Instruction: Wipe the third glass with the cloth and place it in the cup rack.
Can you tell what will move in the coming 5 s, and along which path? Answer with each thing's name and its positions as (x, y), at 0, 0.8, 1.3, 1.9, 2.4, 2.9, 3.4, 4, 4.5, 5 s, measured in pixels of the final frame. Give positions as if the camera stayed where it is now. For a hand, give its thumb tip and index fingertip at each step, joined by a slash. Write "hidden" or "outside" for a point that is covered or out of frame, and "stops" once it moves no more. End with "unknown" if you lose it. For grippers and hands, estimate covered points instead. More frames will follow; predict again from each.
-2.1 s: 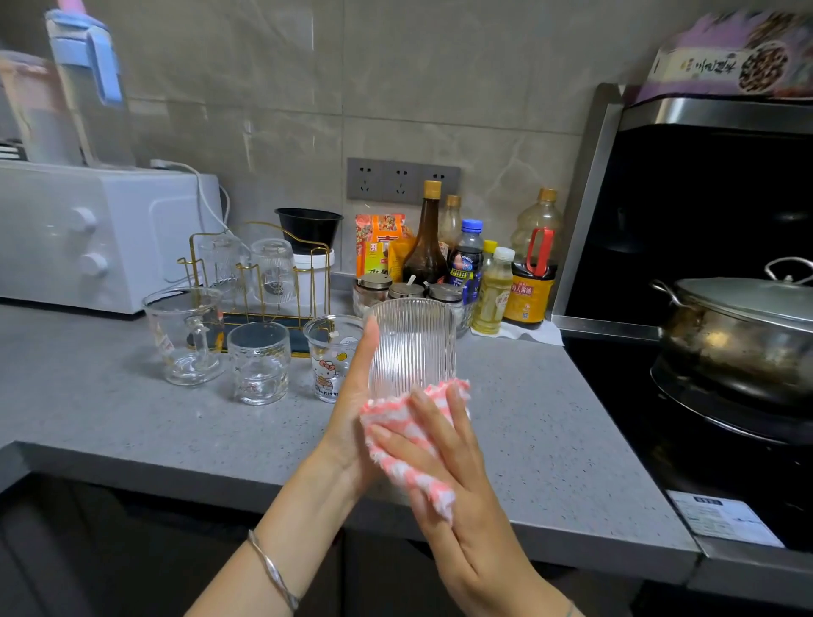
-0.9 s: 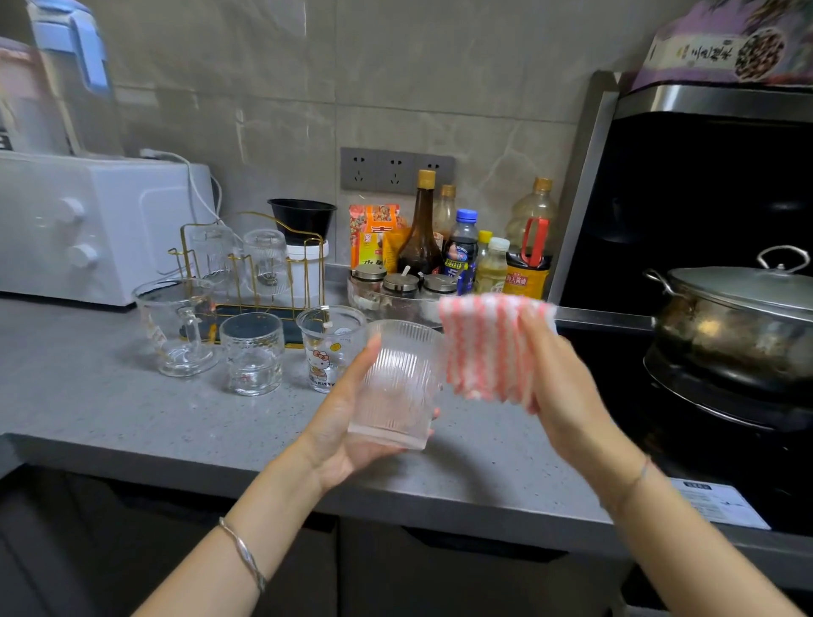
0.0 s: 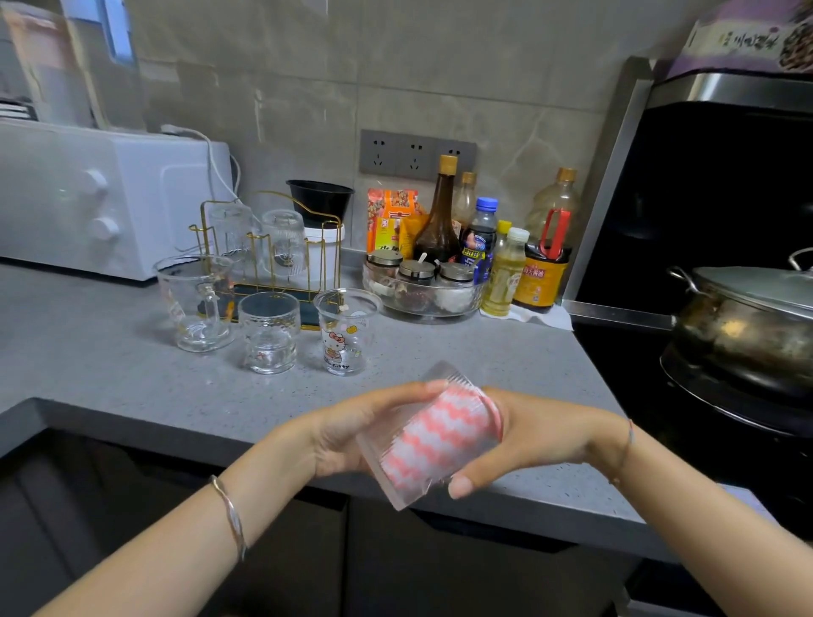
ribbed clear glass tumbler: (427, 435) (441, 398) (448, 409) (447, 385) (441, 385) (456, 377) (450, 380) (453, 375) (456, 381) (448, 373)
pink and white striped cloth: (438, 436) (451, 403) (455, 415) (452, 385) (448, 385) (459, 375) (456, 376) (458, 374) (462, 383) (451, 373)
left hand: (451, 404)/(464, 431) (408, 340)/(411, 351) (419, 358)/(425, 369) (415, 369)/(419, 337) (420, 341)/(410, 336) (407, 323)/(419, 304) (430, 360)/(424, 336) (408, 328)/(420, 338) (437, 373)/(433, 327) (407, 321)/(422, 363)
right hand: (441, 484)/(396, 423) (443, 393)/(462, 441) (423, 445)/(407, 406) (448, 398)/(429, 382) (420, 436)/(411, 384) (443, 390)/(429, 368) (437, 413)/(422, 366) (434, 398)/(427, 374) (451, 357)/(433, 351) (429, 406)/(419, 372)

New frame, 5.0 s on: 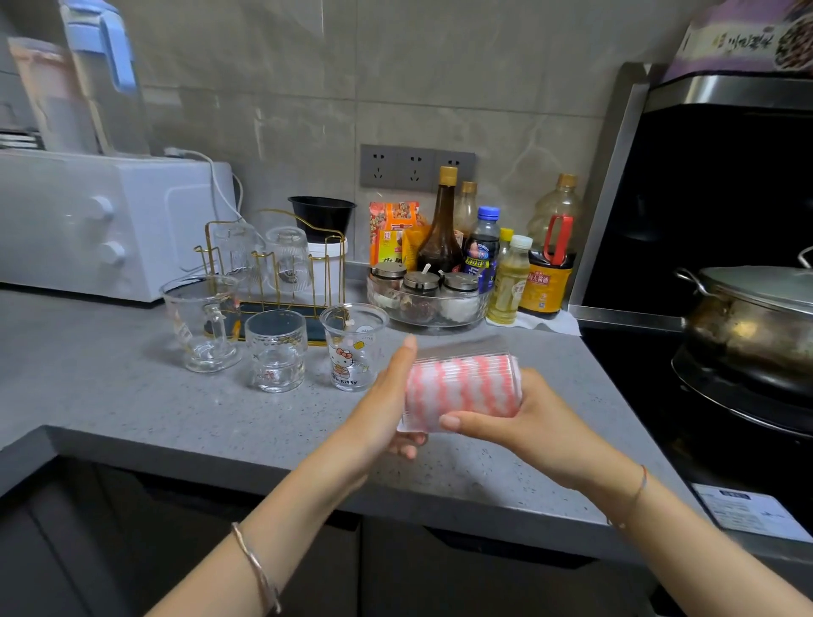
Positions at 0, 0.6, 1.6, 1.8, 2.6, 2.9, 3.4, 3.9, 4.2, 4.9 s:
ribbed clear glass tumbler: (459, 388) (468, 397) (467, 381) (453, 378) (471, 372) (465, 373) (468, 376) (458, 369) (466, 369) (463, 365)
pink and white striped cloth: (462, 389) (474, 398) (471, 381) (459, 383) (475, 372) (469, 374) (476, 377) (464, 371) (472, 367) (470, 365)
left hand: (415, 336)/(431, 376) (441, 371)/(444, 347) (429, 330)/(443, 327) (423, 337)/(459, 370) (429, 330)/(435, 305) (420, 323)/(441, 331) (447, 355)/(446, 319) (437, 323)/(437, 327) (448, 363)/(434, 318) (447, 323)/(437, 318)
right hand: (441, 423)/(430, 388) (463, 382)/(441, 369) (463, 377)/(443, 368) (441, 402)/(426, 384) (467, 362)/(448, 351) (452, 396)/(440, 368) (461, 377)/(442, 346) (449, 400)/(434, 370) (460, 393)/(443, 349) (454, 400)/(444, 353)

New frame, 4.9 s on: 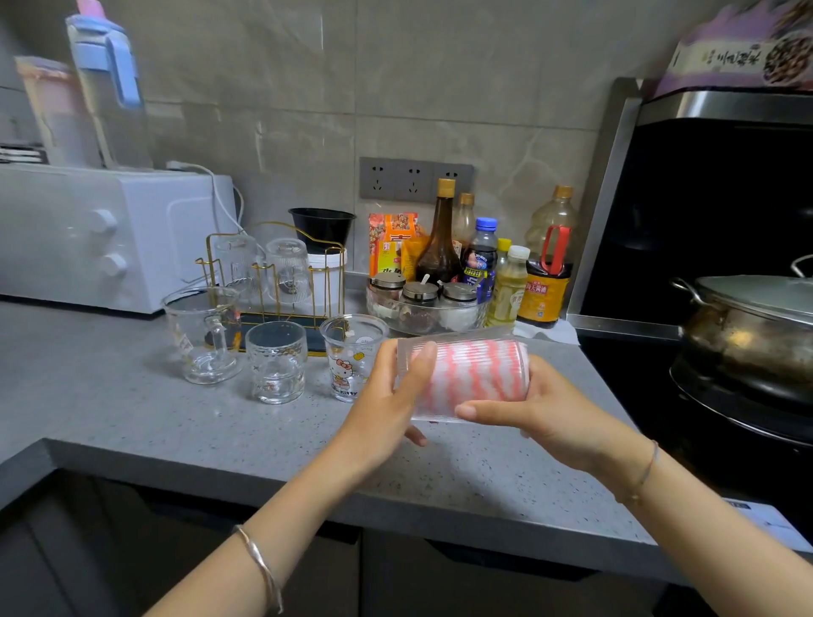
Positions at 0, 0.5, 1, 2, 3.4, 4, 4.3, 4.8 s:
ribbed clear glass tumbler: (462, 377) (467, 386) (464, 383) (460, 384) (460, 431) (440, 383) (428, 379) (419, 367)
pink and white striped cloth: (469, 377) (475, 386) (469, 381) (470, 383) (494, 404) (464, 359) (448, 400) (446, 391)
left hand: (446, 336)/(436, 330) (458, 390)/(439, 334) (420, 335)/(427, 325) (433, 342)/(433, 347) (471, 370)/(484, 395) (433, 331)/(473, 366) (404, 334)/(472, 376) (401, 318)/(455, 364)
right hand: (454, 412)/(443, 364) (477, 356)/(448, 356) (452, 401)/(443, 371) (458, 422)/(442, 379) (504, 364)/(461, 377) (464, 366)/(426, 336) (444, 430)/(415, 380) (437, 422)/(418, 367)

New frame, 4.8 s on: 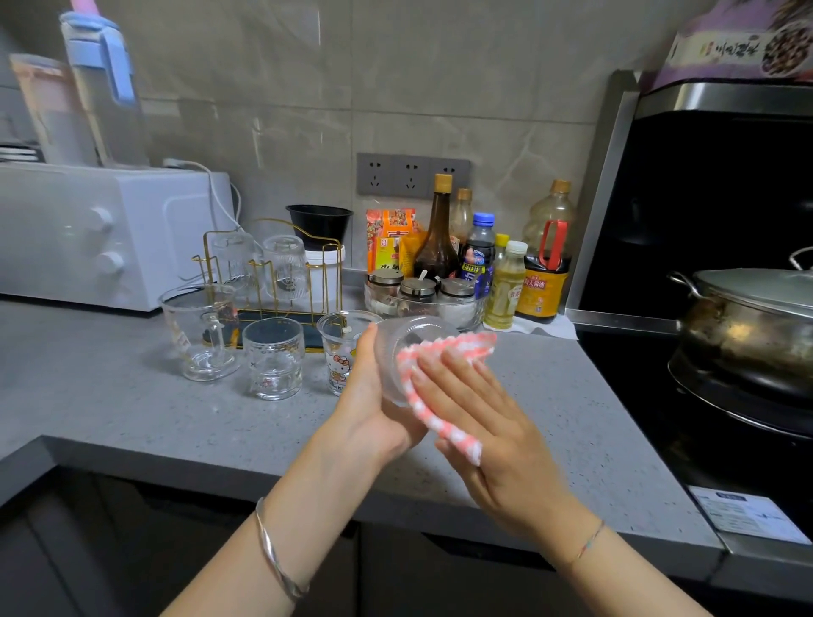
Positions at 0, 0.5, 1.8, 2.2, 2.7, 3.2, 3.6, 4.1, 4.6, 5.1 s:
ribbed clear glass tumbler: (414, 361) (416, 361) (425, 409) (447, 412) (445, 401) (454, 380) (449, 379) (453, 364) stops
pink and white striped cloth: (441, 385) (452, 373) (470, 383) (477, 375) (489, 372) (489, 360) (508, 364) (498, 346) (513, 352) (506, 334)
left hand: (396, 313)/(450, 359) (399, 315)/(454, 354) (428, 369)/(441, 374) (471, 413)/(464, 382) (470, 442)/(446, 363) (497, 434)/(462, 344) (453, 397)/(477, 366) (505, 414)/(454, 300) (450, 371)/(487, 350) (487, 399)/(447, 293)
right hand: (432, 416)/(413, 361) (441, 401)/(426, 349) (478, 313)/(437, 357) (449, 343)/(477, 383) (463, 324)/(476, 370) (469, 314)/(478, 353) (486, 304)/(482, 346) (480, 295)/(481, 338) (503, 290)/(477, 310) (477, 286)/(490, 332)

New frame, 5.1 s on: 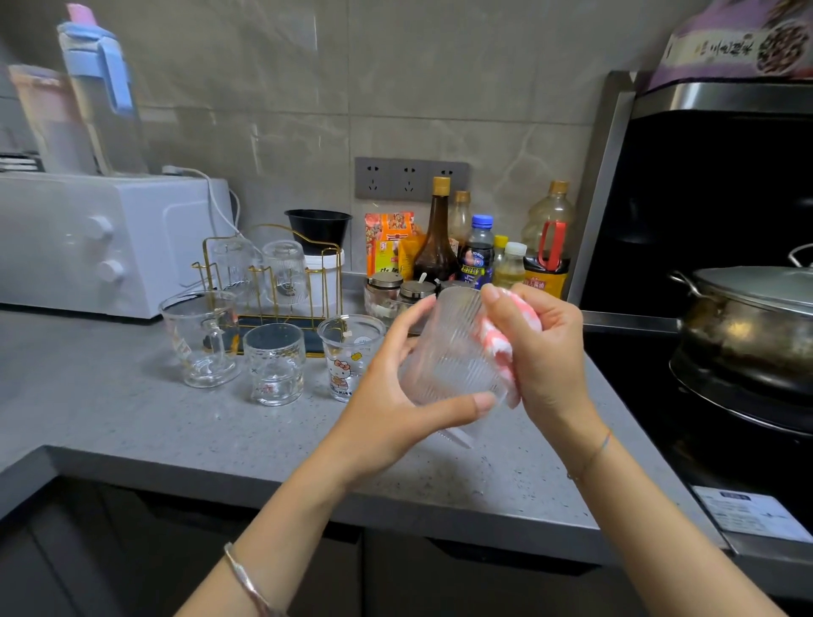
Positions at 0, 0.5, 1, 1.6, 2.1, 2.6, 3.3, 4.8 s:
ribbed clear glass tumbler: (455, 363) (458, 358) (445, 361) (453, 363) (458, 360) (448, 368) (413, 381) (351, 194)
pink and white striped cloth: (506, 337) (504, 332) (499, 342) (490, 339) (513, 339) (502, 338) (486, 419) hidden
left hand: (488, 403)/(446, 297) (482, 377)/(473, 331) (449, 349)/(477, 342) (494, 395)/(473, 339) (444, 351)/(493, 354) (449, 355)/(477, 347) (402, 349)/(416, 358) (299, 242)/(296, 227)
right hand: (476, 290)/(489, 336) (477, 276)/(486, 321) (482, 277)/(478, 324) (460, 293)/(482, 333) (495, 279)/(477, 314) (474, 283)/(487, 331) (479, 383)/(473, 401) (356, 184)/(383, 172)

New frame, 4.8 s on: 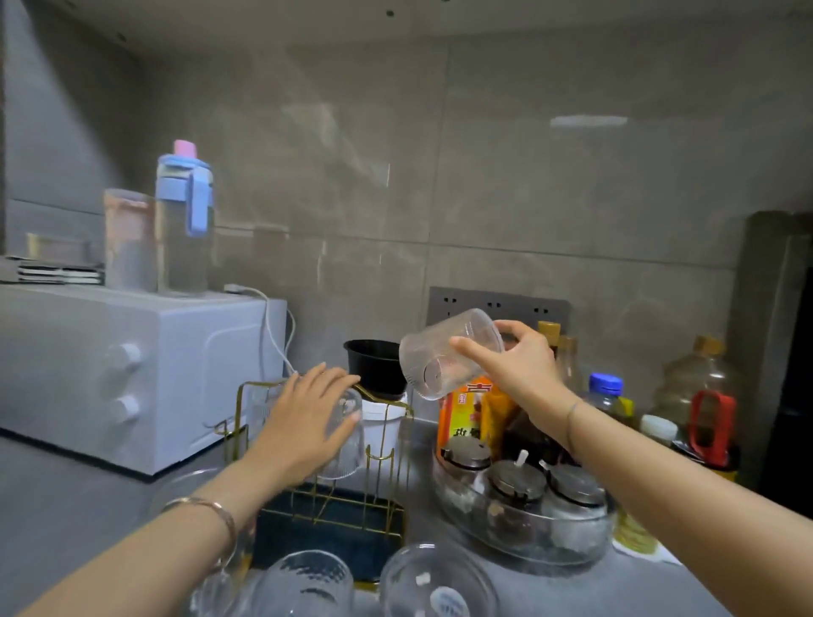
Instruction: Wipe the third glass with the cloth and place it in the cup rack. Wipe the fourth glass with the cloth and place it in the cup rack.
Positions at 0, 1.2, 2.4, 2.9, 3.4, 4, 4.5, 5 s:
ribbed clear glass tumbler: (450, 354) (389, 444) (398, 445) stops
Hello Kitty printed glass: (438, 595) (438, 595) (438, 595) (438, 595) outside outside outside outside
left hand: (364, 408)/(360, 376) (352, 408)/(361, 370) (405, 505)/(393, 438) outside/(394, 613) outside outside outside outside
right hand: (453, 336)/(484, 318) (371, 412)/(401, 405) (413, 452)/(412, 421) outside outside outside outside outside

